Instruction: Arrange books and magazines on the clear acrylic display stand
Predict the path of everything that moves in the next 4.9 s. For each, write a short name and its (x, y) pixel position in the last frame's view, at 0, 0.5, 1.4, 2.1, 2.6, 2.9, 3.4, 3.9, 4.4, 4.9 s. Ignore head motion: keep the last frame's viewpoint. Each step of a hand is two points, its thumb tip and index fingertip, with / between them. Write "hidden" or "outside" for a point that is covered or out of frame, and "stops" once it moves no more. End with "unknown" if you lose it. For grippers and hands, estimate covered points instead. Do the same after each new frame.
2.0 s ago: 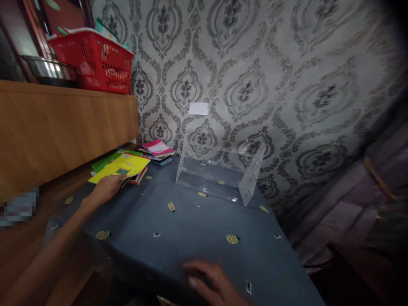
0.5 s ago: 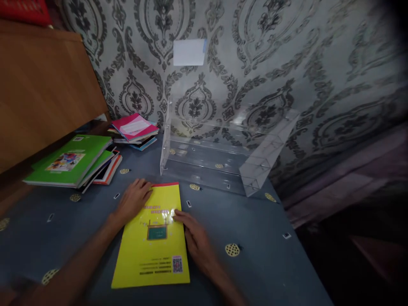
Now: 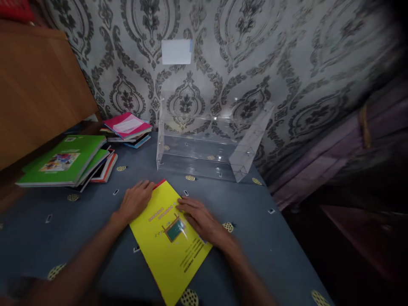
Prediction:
yellow workbook: (170, 232) (168, 234) (167, 232) (162, 219) (167, 221) (167, 220) (166, 221) (164, 215) stops
left hand: (150, 190)/(151, 191) (150, 188)/(152, 188) (143, 195)/(144, 193) (144, 204)/(148, 193) (161, 204)/(164, 195) (194, 223)/(200, 216) (196, 262)/(210, 258) (153, 205)/(159, 196) (143, 200)/(149, 190) (157, 208)/(160, 194)
right hand: (184, 214)/(174, 208) (156, 196)/(157, 182) (190, 230)/(185, 214) (149, 214)/(153, 195) (194, 201)/(187, 188) (195, 198)/(188, 186) (190, 204)/(186, 190) (185, 213)/(184, 193) (154, 217)/(152, 201) (169, 208)/(170, 192)

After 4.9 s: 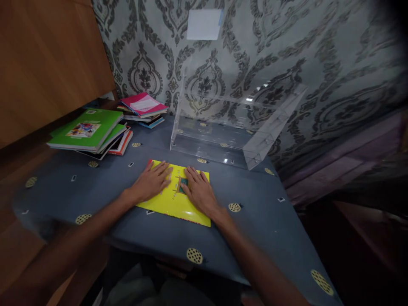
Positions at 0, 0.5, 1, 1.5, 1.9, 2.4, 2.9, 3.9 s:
yellow workbook: (177, 190) (175, 191) (175, 190) (174, 189) (182, 200) (195, 200) (182, 198) (183, 203)
left hand: (169, 182)/(173, 171) (152, 198)/(157, 181) (156, 206)/(162, 192) (165, 210)/(169, 206) (169, 211)/(171, 214) (175, 187)/(171, 198) (159, 179)/(157, 189) (168, 165)/(171, 167)
right hand: (181, 183)/(182, 171) (178, 187)/(179, 174) (177, 223)/(173, 205) (191, 224)/(181, 209) (208, 218)/(205, 210) (226, 192)/(224, 186) unknown

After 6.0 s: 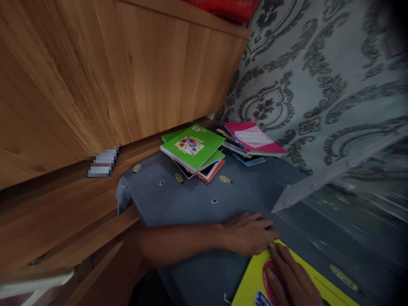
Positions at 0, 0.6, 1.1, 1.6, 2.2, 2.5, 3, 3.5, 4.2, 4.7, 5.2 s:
yellow workbook: (280, 293) outside outside outside outside outside outside outside outside outside outside
left hand: (267, 242)/(271, 240) (266, 239)/(267, 243) (277, 248)/(273, 245) (282, 251)/(275, 247) (276, 251)/(268, 242) (320, 291)/(314, 276) outside outside outside (315, 298)/(321, 290) (293, 259)/(294, 252)
right hand: (270, 277)/(266, 247) (263, 264)/(260, 242) outside (290, 289)/(297, 265) outside/(333, 288) outside/(392, 304) outside/(370, 296) outside/(355, 290) outside/(337, 297) outside/(336, 298) outside

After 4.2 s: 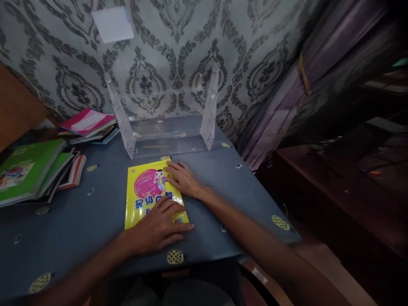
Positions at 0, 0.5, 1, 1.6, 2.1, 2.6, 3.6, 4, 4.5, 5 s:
left hand: (182, 235)/(195, 227) (148, 182)/(153, 175) (139, 175)/(144, 170) (140, 175)/(144, 171) (140, 175)/(143, 171) (140, 175)/(144, 170) (150, 211)/(158, 200) (132, 206)/(134, 195) (133, 204)/(136, 193) (134, 200)/(137, 194)
right hand: (167, 177)/(163, 170) (167, 178)/(162, 171) (168, 193)/(162, 181) (163, 222)/(153, 206) (126, 259)/(116, 242) (159, 260)/(148, 238) (174, 252)/(162, 236) (179, 247)/(168, 237) (169, 213)/(161, 199) (162, 179)/(161, 169)

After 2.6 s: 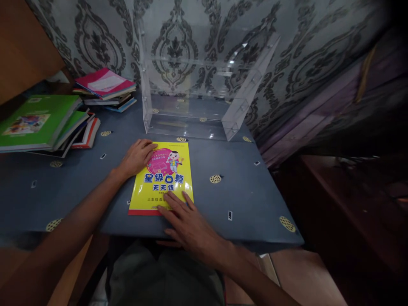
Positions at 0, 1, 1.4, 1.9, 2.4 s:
left hand: (154, 150)/(158, 146) (162, 186)/(170, 178) (144, 178)/(147, 168) (144, 177)/(148, 167) (146, 173)/(149, 168)
right hand: (165, 231)/(157, 210) (180, 227)/(171, 211) (187, 224)/(177, 213) (180, 192)/(173, 178) (177, 158)/(176, 149)

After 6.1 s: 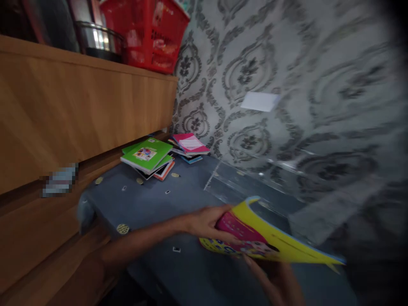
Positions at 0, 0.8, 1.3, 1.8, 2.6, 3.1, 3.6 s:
yellow workbook: (258, 236) (264, 199) (335, 89) (289, 114) (279, 121) stops
left hand: (240, 245)/(247, 221) (244, 184)/(242, 176) (292, 87)/(300, 73) (260, 110)/(270, 97) (255, 134)/(254, 128) (250, 133)/(250, 130) (260, 128)/(253, 127)
right hand: (242, 257)/(247, 241) (289, 221)/(285, 211) unknown

